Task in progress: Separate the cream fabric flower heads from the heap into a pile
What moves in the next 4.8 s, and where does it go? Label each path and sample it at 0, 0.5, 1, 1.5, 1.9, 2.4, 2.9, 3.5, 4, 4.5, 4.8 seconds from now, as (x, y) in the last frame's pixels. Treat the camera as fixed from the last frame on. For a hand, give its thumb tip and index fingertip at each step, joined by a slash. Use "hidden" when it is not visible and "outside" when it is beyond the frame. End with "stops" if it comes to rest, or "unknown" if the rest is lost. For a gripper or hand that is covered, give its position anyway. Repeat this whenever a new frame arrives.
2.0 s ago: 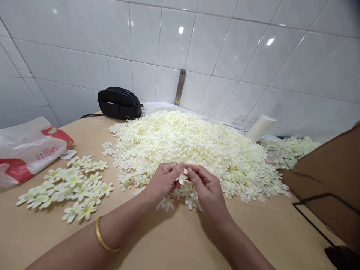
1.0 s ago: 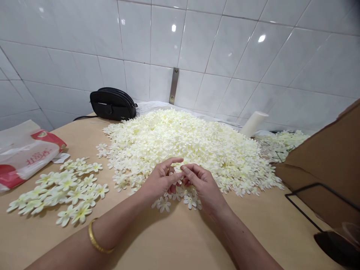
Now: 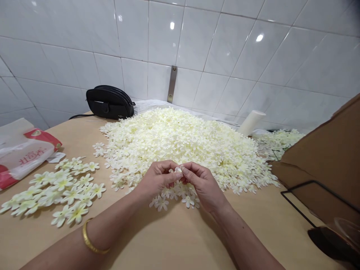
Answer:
cream fabric flower head: (178, 172) (180, 174) (175, 173) (170, 167) (171, 167) (175, 170) (179, 169) (176, 166) (178, 170) hidden hidden
left hand: (183, 174)/(184, 177) (185, 177)/(182, 181) (180, 168)/(177, 172) (175, 161)/(172, 165) (177, 167)/(171, 168) (177, 163)/(170, 173) (182, 171)/(180, 170) (179, 169)/(175, 171) (178, 167)/(176, 174) (184, 215)/(168, 223) (180, 167)/(178, 179)
right hand: (184, 167)/(181, 172) (183, 168)/(184, 174) (191, 163)/(192, 169) (200, 160)/(197, 161) (189, 165)/(186, 171) (183, 167)/(177, 169) (184, 167)/(182, 167) (183, 173)/(175, 166) (179, 174)/(177, 174) (188, 166)/(190, 174) (185, 169)/(187, 179)

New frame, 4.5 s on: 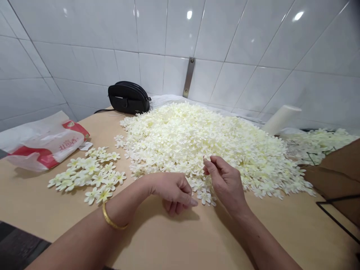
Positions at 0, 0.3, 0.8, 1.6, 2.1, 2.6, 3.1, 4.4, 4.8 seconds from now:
left hand: (203, 209)/(186, 214) (199, 161)/(195, 173) (202, 167)/(197, 166) (196, 160)/(193, 161) (199, 169)/(194, 167) (200, 168)/(194, 166) (198, 164)/(194, 167) (199, 167)/(192, 166) (201, 172)/(200, 169)
right hand: (206, 160)/(208, 169) (204, 163)/(205, 173) (201, 164)/(204, 180) (202, 167)/(197, 169) (203, 166)/(198, 171) (202, 166)/(195, 171) (202, 166)/(197, 174) (207, 164)/(198, 160) (204, 166)/(197, 166)

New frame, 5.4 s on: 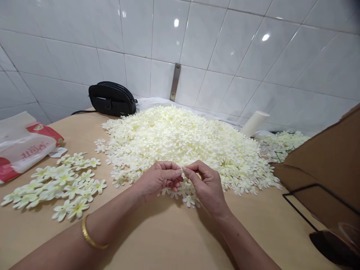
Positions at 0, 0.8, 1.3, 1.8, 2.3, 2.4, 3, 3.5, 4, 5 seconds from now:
cream fabric flower head: (182, 172) (175, 168) (176, 172) (178, 231) (177, 228) stops
cream fabric flower head: hidden hidden (165, 251) (165, 251) (168, 258) (169, 249) (185, 170) (181, 174) (182, 171) (179, 174)
left hand: (185, 172)/(182, 175) (179, 168)/(178, 164) (180, 173)/(179, 170) (182, 228)/(184, 229) outside/(167, 265) (168, 269)/outside (187, 167)/(184, 175) (181, 165)/(178, 181) (184, 172)/(178, 175) (180, 169)/(174, 171)
right hand: (187, 169)/(185, 175) (193, 164)/(192, 171) (188, 170)/(186, 176) (191, 170)/(189, 175) (195, 171)/(191, 177) (194, 174)/(190, 178) (192, 165)/(184, 167) (185, 169)/(187, 178) (187, 166)/(188, 180) (183, 174)/(185, 181)

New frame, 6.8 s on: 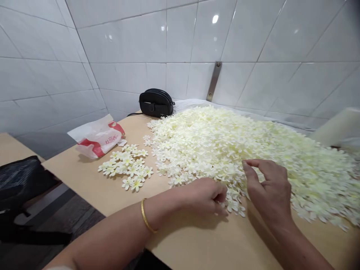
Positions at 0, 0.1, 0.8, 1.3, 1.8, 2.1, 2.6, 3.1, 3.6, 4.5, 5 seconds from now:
cream fabric flower head: (223, 205) (224, 195) (217, 167) (219, 169) (222, 169) (225, 171) (221, 170) (221, 172) (218, 170) stops
left hand: (229, 218)/(219, 206) (232, 200)/(220, 192) (222, 170)/(219, 166) (220, 165)/(214, 171) (221, 167)/(228, 177) (226, 170)/(229, 178) (225, 172)/(221, 169) (226, 174)/(222, 169) (221, 171)/(218, 168) (221, 169)/(215, 168) (221, 170)/(215, 167)
right hand: (247, 166)/(244, 166) (244, 167)/(241, 167) (229, 175)/(221, 169) (227, 176)/(221, 165) (229, 173)/(222, 172) (231, 172)/(227, 182) (227, 173)/(223, 175) (231, 173)/(223, 177) (230, 172)/(224, 176) (252, 163)/(247, 168) (246, 166)/(238, 164)

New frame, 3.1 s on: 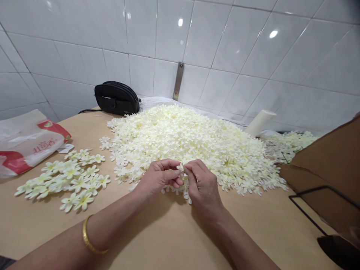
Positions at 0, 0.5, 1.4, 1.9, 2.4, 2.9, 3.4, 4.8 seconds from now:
cream fabric flower head: (181, 170) (178, 168) (178, 171) (179, 168) (179, 167) (180, 169) (174, 163) (173, 161)
left hand: (184, 172)/(182, 167) (181, 169)/(178, 167) (180, 168)/(176, 167) (181, 168)/(175, 166) (183, 172)/(179, 168) (182, 167)/(177, 170) (177, 160)/(177, 173) (176, 157)/(177, 168)
right hand: (189, 170)/(182, 175) (188, 169)/(183, 173) (205, 158)/(202, 162) (200, 161)/(194, 160) (189, 174)/(180, 173) (187, 168)/(182, 169) (187, 164)/(181, 168) (195, 169)/(185, 169)

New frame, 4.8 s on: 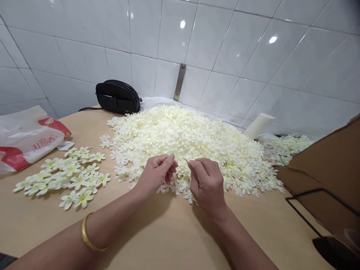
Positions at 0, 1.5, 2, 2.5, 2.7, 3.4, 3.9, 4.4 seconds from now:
cream fabric flower head: (174, 160) (183, 169) (182, 171) (182, 171) (183, 171) (183, 171) (180, 169) (189, 185)
left hand: (178, 157)/(178, 168) (183, 166)/(179, 172) (182, 165)/(179, 173) (182, 163)/(179, 173) (182, 165)/(181, 173) (181, 176)/(180, 172) (181, 169)/(177, 169) (186, 187)/(185, 188)
right hand: (196, 169)/(186, 168) (187, 171)/(180, 174) (189, 172)/(181, 176) (190, 172)/(184, 179) (190, 170)/(186, 178) (190, 170)/(185, 177) (187, 173)/(178, 174) (200, 161)/(197, 164)

